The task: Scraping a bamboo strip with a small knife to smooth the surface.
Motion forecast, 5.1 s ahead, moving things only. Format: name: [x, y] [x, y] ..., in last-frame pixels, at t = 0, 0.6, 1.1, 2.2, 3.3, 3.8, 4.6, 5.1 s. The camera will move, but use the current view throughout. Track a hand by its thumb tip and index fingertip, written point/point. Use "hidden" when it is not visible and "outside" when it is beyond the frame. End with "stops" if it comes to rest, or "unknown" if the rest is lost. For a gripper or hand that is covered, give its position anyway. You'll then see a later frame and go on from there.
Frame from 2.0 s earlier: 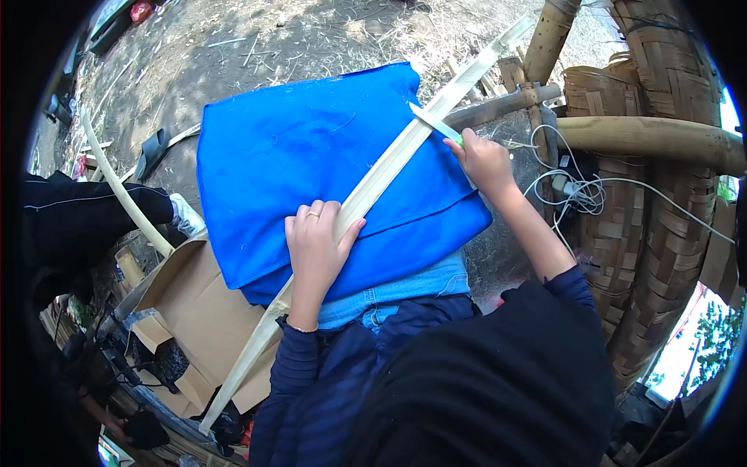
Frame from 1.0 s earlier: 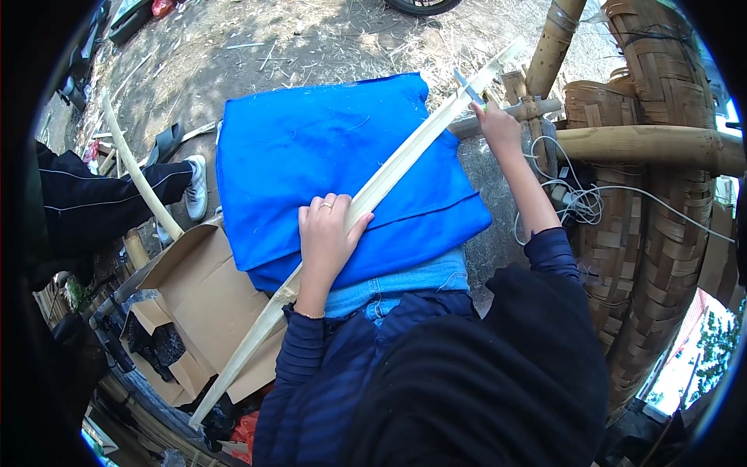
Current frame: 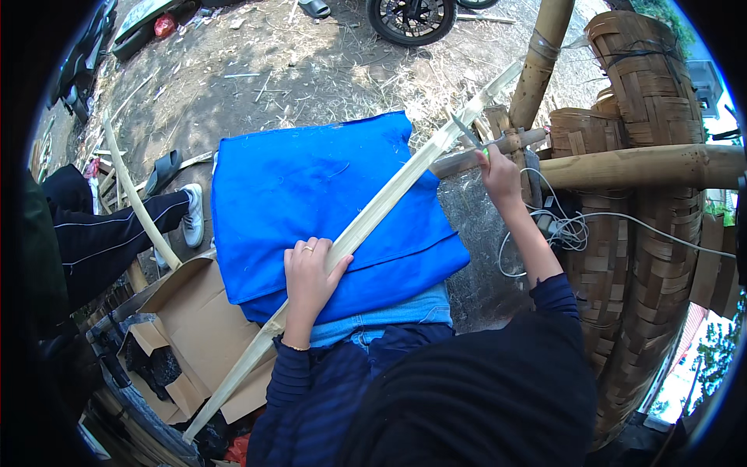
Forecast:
small knife with green handle: [472, 138] [451, 149] [471, 125] [470, 121] [466, 127] [424, 166] [436, 177] [432, 166]
right hand: [475, 152]/[487, 158] [458, 155]/[474, 159] [466, 141]/[482, 146] [467, 135]/[480, 142] [473, 134]/[486, 138] [431, 178]/[445, 183] [444, 184]/[458, 196] [439, 162]/[459, 172]

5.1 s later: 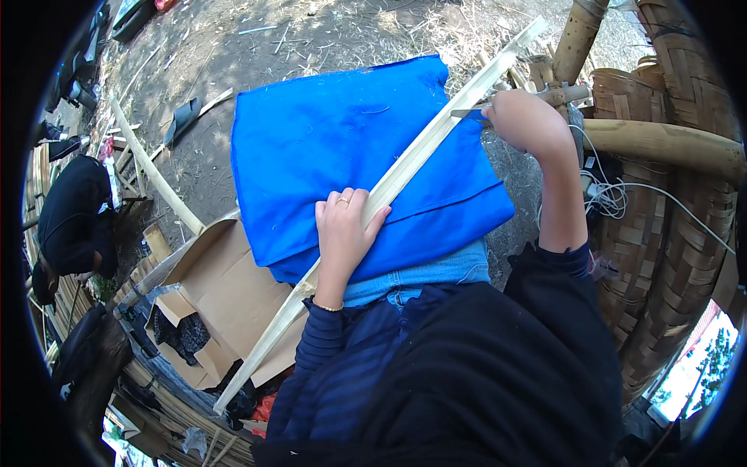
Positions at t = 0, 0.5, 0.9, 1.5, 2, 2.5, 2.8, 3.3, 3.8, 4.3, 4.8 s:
small knife with green handle: [474, 113] [470, 109] [473, 112] [474, 113] [472, 108] [454, 138] [469, 109] [457, 105] [468, 102] [474, 122] [462, 143]
long pale bamboo strip: [377, 202] [378, 199] [378, 201] [377, 203] [379, 194] [407, 177] [408, 172] [383, 190] [383, 186] [382, 193] [378, 199]
right hand: [483, 109]/[503, 122] [479, 106]/[499, 115] [487, 109]/[509, 119] [487, 112]/[507, 121] [485, 110]/[500, 125] [456, 147]/[470, 163] [476, 114]/[496, 133] [467, 110]/[475, 122] [480, 100]/[489, 99] [484, 130]/[498, 149] [469, 162]/[482, 177]

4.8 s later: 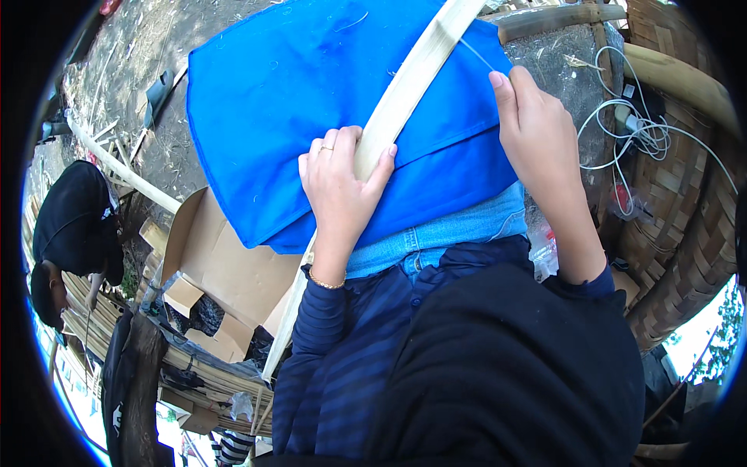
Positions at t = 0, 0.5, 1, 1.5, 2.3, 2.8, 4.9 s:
small knife with green handle: [481, 58] [457, 102] [533, 63] [574, 101] [439, 154] [295, 296] [494, 86]
long pale bamboo strip: [377, 138] [380, 139] [375, 125] [399, 152] [389, 162] [361, 200] [374, 153]
left hand: [392, 150]/[361, 136] [395, 152]/[364, 139] [391, 134]/[358, 123] [415, 161]/[384, 146] [404, 173]/[373, 159] [407, 159]/[394, 147] [395, 163]/[356, 148]
right hand: [494, 84]/[511, 103] [475, 124]/[499, 117] [511, 78]/[530, 80] [541, 114]/[569, 106] [460, 187]/[476, 173] [337, 314]/[338, 285] [503, 104]/[521, 100]

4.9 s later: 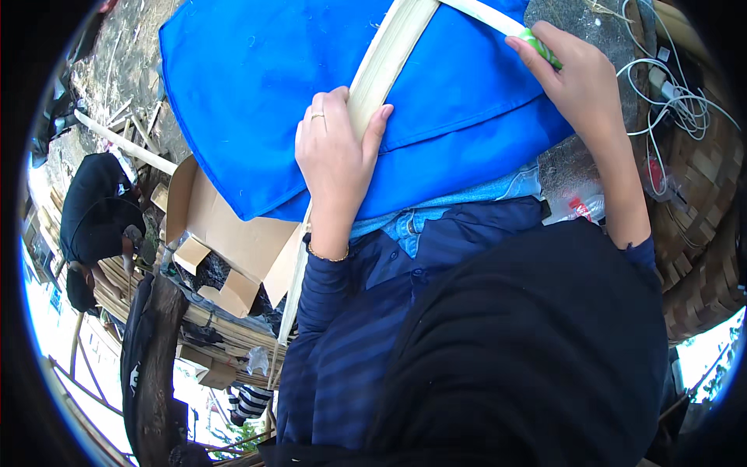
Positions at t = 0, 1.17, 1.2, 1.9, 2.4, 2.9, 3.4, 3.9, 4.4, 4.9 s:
small knife with green handle: [502, 23] [487, 12] [489, 14] [477, 12] [455, 21] [495, 9] [502, 33] [485, 39] [523, 2] outside
long pale bamboo strip: [365, 100] [386, 87] [386, 87] [395, 63] [376, 72] [381, 88] stops
left hand: [389, 110]/[345, 96] [403, 101]/[363, 85] [402, 101]/[363, 86] [414, 74]/[376, 66] [401, 80]/[360, 75] [407, 99]/[367, 89] [397, 103]/[362, 89] [395, 105]/[358, 90] unknown
right hand: [513, 44]/[536, 42] [500, 31]/[519, 45] [498, 30]/[517, 44] [501, 30]/[526, 38] [470, 40]/[514, 52] [502, 42]/[539, 49] [511, 55]/[549, 67] [507, 46]/[543, 63] [522, 30]/[554, 49] [547, 2]/[547, 12]

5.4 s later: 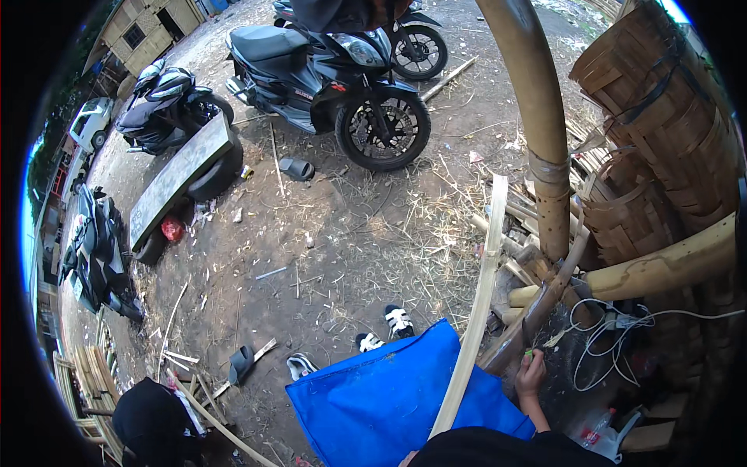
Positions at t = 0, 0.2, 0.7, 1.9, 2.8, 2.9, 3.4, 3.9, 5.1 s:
small knife with green handle: [531, 347] [520, 340] [524, 376] [468, 432] [473, 428] [471, 429] [473, 438] [512, 372] [486, 418]
long pale bamboo strip: [444, 420] [442, 421] [435, 439] [433, 453] [447, 454] [447, 450] [440, 450] [446, 439] [447, 457]
left hand: [435, 439]/[418, 440] [437, 440]/[420, 441] [444, 445]/[425, 446] [445, 456]/[425, 455] [459, 455]/[439, 455] [457, 454]/[437, 453] [451, 454]/[431, 451] [456, 442]/[437, 440] [459, 461]/[438, 457]
right hand: [524, 355]/[529, 351] [521, 350]/[525, 347] [520, 384]/[515, 381] [480, 438]/[495, 427] [486, 434]/[503, 423] [482, 435]/[500, 425] [482, 442]/[500, 433] [496, 394]/[516, 371] [496, 431]/[509, 422]

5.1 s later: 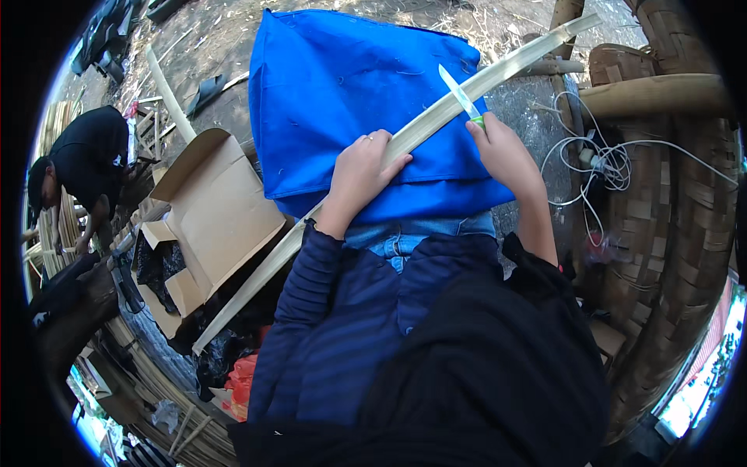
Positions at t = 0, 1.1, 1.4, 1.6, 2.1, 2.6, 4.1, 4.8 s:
small knife with green handle: [465, 100] [486, 119] [474, 131] [454, 152] [496, 119] [504, 110] [473, 107] [475, 109]
right hand: [469, 122]/[482, 135] [482, 136]/[502, 149] [471, 150]/[492, 161] [464, 160]/[484, 171] [493, 134]/[507, 148] [495, 127]/[511, 143] [475, 121]/[488, 134] [472, 124]/[492, 137]

